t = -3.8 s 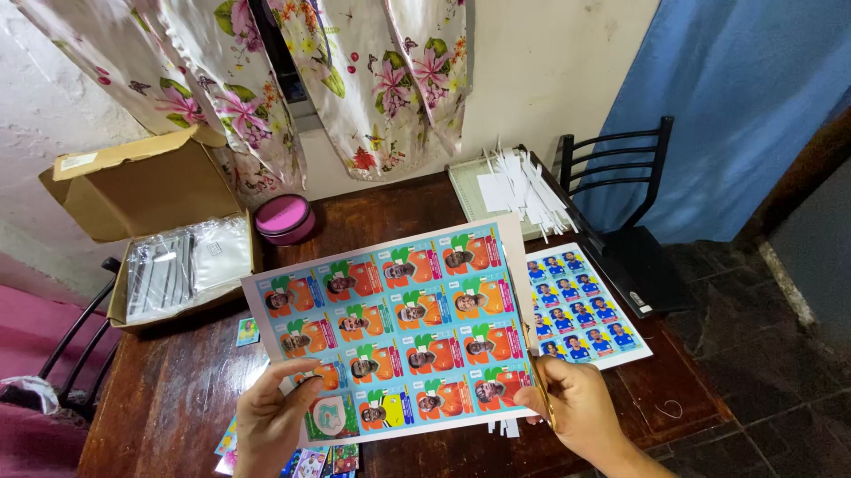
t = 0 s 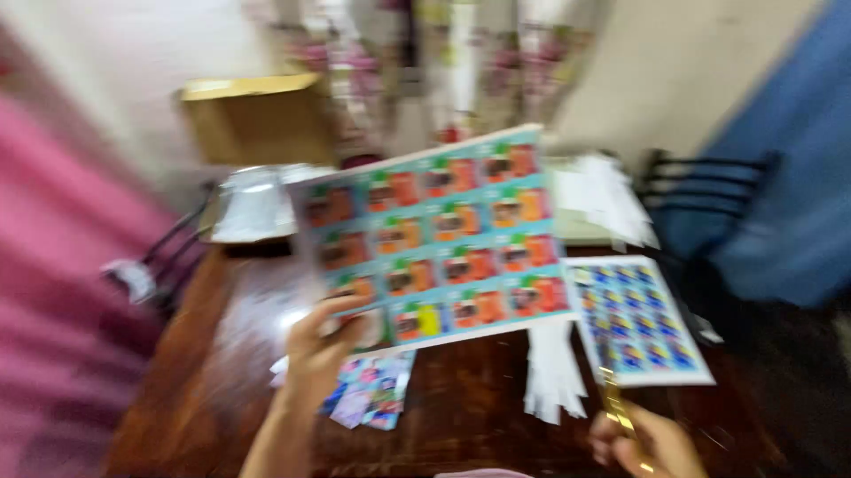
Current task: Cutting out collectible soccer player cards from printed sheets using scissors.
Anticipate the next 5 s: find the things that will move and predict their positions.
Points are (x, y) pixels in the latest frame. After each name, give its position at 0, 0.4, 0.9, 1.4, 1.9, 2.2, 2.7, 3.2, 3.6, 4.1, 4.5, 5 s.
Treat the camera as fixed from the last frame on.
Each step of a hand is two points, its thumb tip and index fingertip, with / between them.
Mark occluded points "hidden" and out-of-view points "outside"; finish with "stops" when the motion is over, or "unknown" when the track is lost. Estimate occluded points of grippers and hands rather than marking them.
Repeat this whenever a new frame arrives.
printed sheet of orange-shirted soccer player cards: (428, 242) (478, 253) (521, 266) (519, 269) (519, 271) (517, 269) (513, 268) (511, 270) (512, 273) (510, 271) (508, 269) (503, 270)
gold-handled scissors: (610, 385) (651, 410) (693, 447) (696, 458) (688, 456) (681, 454) (687, 453) (683, 454) (687, 454) (679, 453) (674, 454) (672, 451)
left hand: (369, 323)/(369, 303) (415, 323)/(415, 304) (454, 328)/(457, 310) (455, 332)/(456, 313) (452, 335)/(454, 317) (450, 335)/(453, 316) (447, 334)/(449, 315) (444, 336)/(447, 317) stops
right hand: (619, 442)/(601, 432) (662, 475)/(637, 466) outside outside outside outside outside outside outside outside outside outside

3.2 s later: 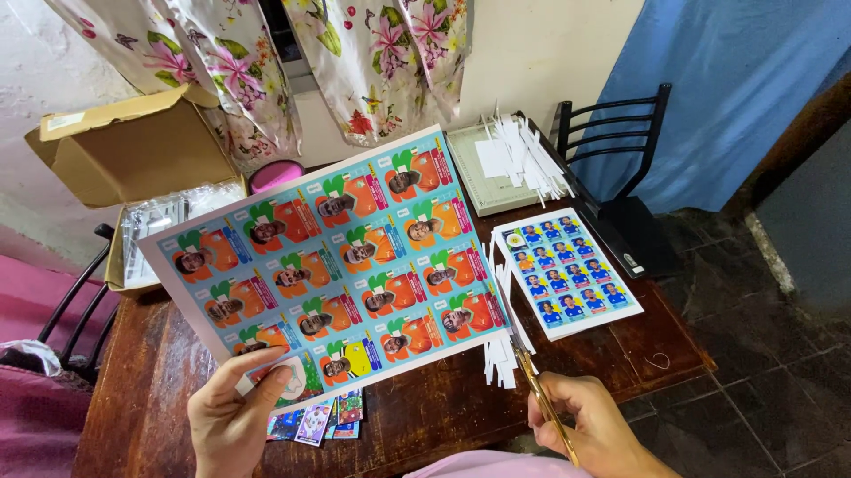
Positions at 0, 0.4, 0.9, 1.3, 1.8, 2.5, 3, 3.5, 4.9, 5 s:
printed sheet of orange-shirted soccer player cards: (328, 270) (330, 273) (328, 271) (325, 269) (321, 272) (324, 275) (315, 278) (309, 290) (411, 265) (384, 249)
gold-handled scissors: (528, 365) (528, 366) (525, 366) (526, 364) (523, 364) (522, 366) (539, 350) (511, 286) (537, 223) (527, 256)
left hand: (284, 375)/(278, 354) (284, 375)/(278, 354) (285, 377)/(277, 354) (283, 377)/(275, 355) (284, 378)/(274, 358) (286, 381)/(277, 360) (282, 379)/(272, 358) (271, 389)/(261, 369) (379, 361)/(378, 342) (363, 345)/(358, 321)
right hand: (539, 432)/(539, 423) (546, 430)/(542, 425) (536, 431)/(539, 422) (532, 428)/(538, 421) (523, 425)/(538, 422) (517, 424)/(533, 420) (538, 384)/(531, 389) (493, 343)/(501, 337) (507, 283)/(514, 277) (515, 311)/(515, 305)

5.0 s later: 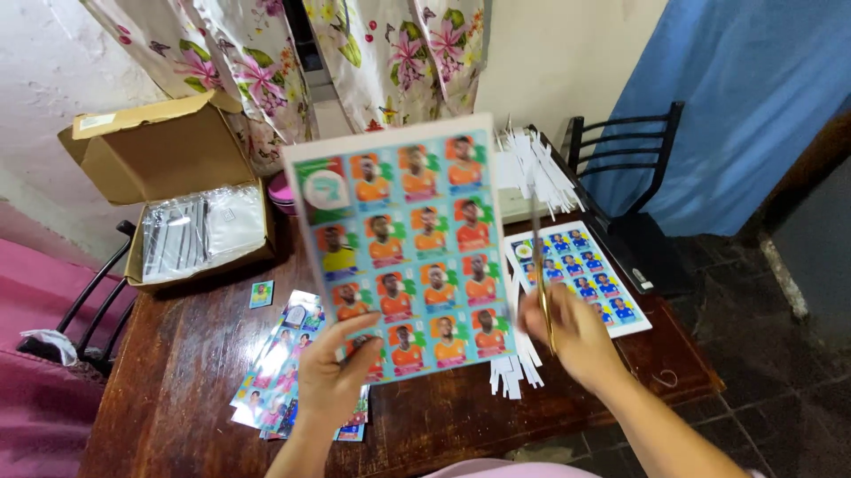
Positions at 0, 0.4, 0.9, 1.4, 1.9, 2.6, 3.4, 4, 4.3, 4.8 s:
printed sheet of orange-shirted soccer player cards: (403, 252) (366, 216) (363, 212) (360, 210) (361, 210) (362, 211) (357, 214) (350, 220) (357, 223) (379, 266)
gold-handled scissors: (540, 266) (520, 360) (521, 360) (520, 361) (522, 362) (522, 362) (525, 362) (522, 361) (521, 365) (525, 368)
left hand: (379, 344)/(375, 321) (352, 316)/(343, 290) (353, 324)/(344, 296) (353, 325)/(343, 298) (354, 327)/(344, 299) (354, 329)/(344, 301) (351, 331)/(341, 304) (348, 333)/(337, 306) (349, 336)/(340, 309) (363, 370)/(356, 343)
right hand: (528, 319)/(527, 313) (525, 415)/(522, 404) (533, 414)/(522, 407) (534, 416)/(521, 407) (535, 420)/(522, 408) (538, 419)/(523, 408) (523, 420)/(527, 415) (516, 416)/(529, 419) (525, 419)/(529, 420) (528, 405)/(512, 397)

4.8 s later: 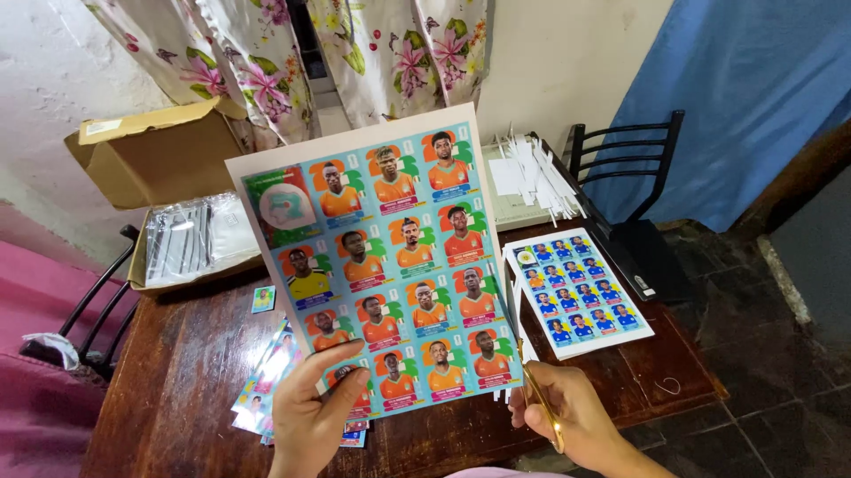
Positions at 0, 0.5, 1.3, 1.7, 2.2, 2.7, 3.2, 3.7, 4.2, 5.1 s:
printed sheet of orange-shirted soccer player cards: (379, 268) (379, 274) (372, 273) (371, 275) (388, 295) (399, 310) (396, 310) (396, 307) (397, 322) (431, 337)
gold-handled scissors: (527, 372) (523, 371) (519, 365) (514, 357) (514, 357) (521, 354) (521, 354) (522, 356) (514, 358) (535, 340)
left hand: (363, 374)/(355, 347) (359, 377)/(353, 350) (360, 379)/(353, 353) (360, 377)/(352, 351) (361, 389)/(354, 364) (373, 402)/(366, 376) (373, 403)/(366, 378) (372, 403)/(365, 378) (362, 388)/(351, 348) (388, 390)/(384, 351)
right hand: (529, 410)/(514, 401) (521, 418)/(514, 408) (507, 413)/(519, 412) (501, 409)/(514, 407) (512, 401)/(513, 399) (509, 393)/(505, 385) (507, 392)/(512, 389) (503, 391)/(522, 398) (504, 397)/(510, 397) (521, 368)/(517, 367)

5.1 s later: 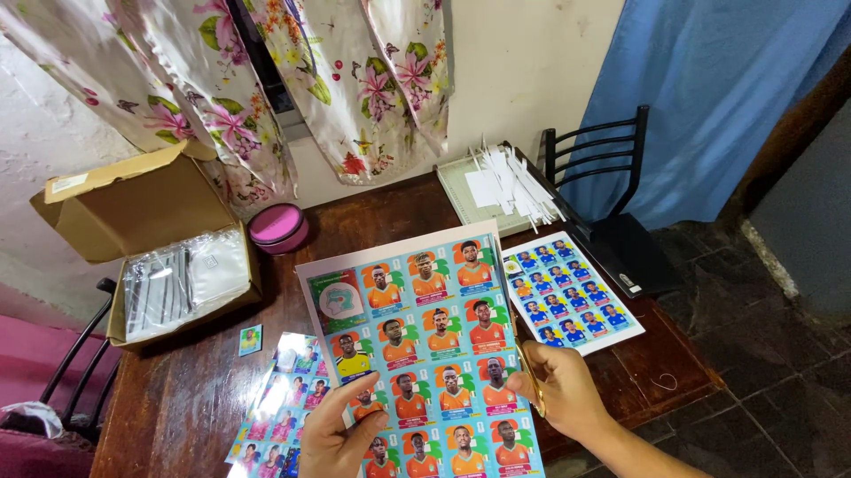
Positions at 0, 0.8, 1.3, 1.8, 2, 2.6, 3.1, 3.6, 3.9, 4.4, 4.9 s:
printed sheet of orange-shirted soccer player cards: (419, 358) (418, 358) (434, 364) (398, 357) (362, 347) (413, 384) (396, 334) (352, 301) stops
gold-handled scissors: (521, 351) (517, 347) (507, 337) (510, 310) (516, 302) (476, 290) (529, 251) (534, 388) (526, 382) stops
left hand: (382, 417)/(374, 378) (380, 418)/(372, 383) (402, 412)/(394, 375) (365, 397)/(364, 369) (332, 395)/(333, 371) (342, 416)/(349, 410) (329, 427)/(329, 414) (308, 389)/(300, 366) (308, 393)/(298, 368) stops
right hand: (510, 382)/(508, 379) (498, 380)/(518, 387) (493, 355)/(507, 373) (502, 336)/(520, 349) (504, 319)/(524, 335) (486, 339)/(494, 327) (510, 306)/(515, 293) (545, 430)/(533, 416) (544, 440)/(530, 428) stops

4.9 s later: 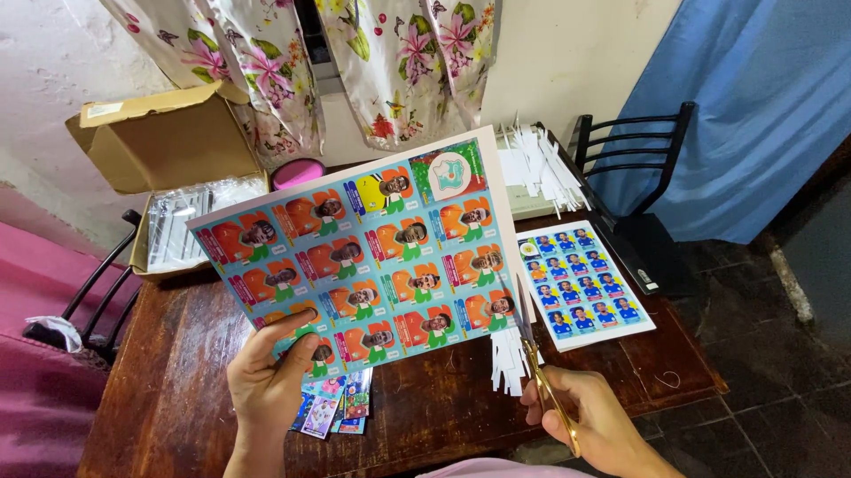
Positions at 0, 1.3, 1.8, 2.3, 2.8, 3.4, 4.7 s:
printed sheet of orange-shirted soccer player cards: (364, 256) (361, 254) (358, 263) (381, 295) (382, 303) (374, 301) (406, 333)
left hand: (315, 340)/(308, 316) (312, 342)/(304, 317) (307, 344)/(299, 320) (317, 366)/(314, 340) (321, 371)/(317, 348) (324, 374)/(319, 350) (337, 394)/(337, 371)
right hand: (544, 415)/(530, 401) (527, 413)/(534, 409) (538, 415)/(537, 416) (533, 402)/(519, 399) (524, 407)/(526, 400) (517, 406)/(530, 406) (540, 393)/(518, 363)

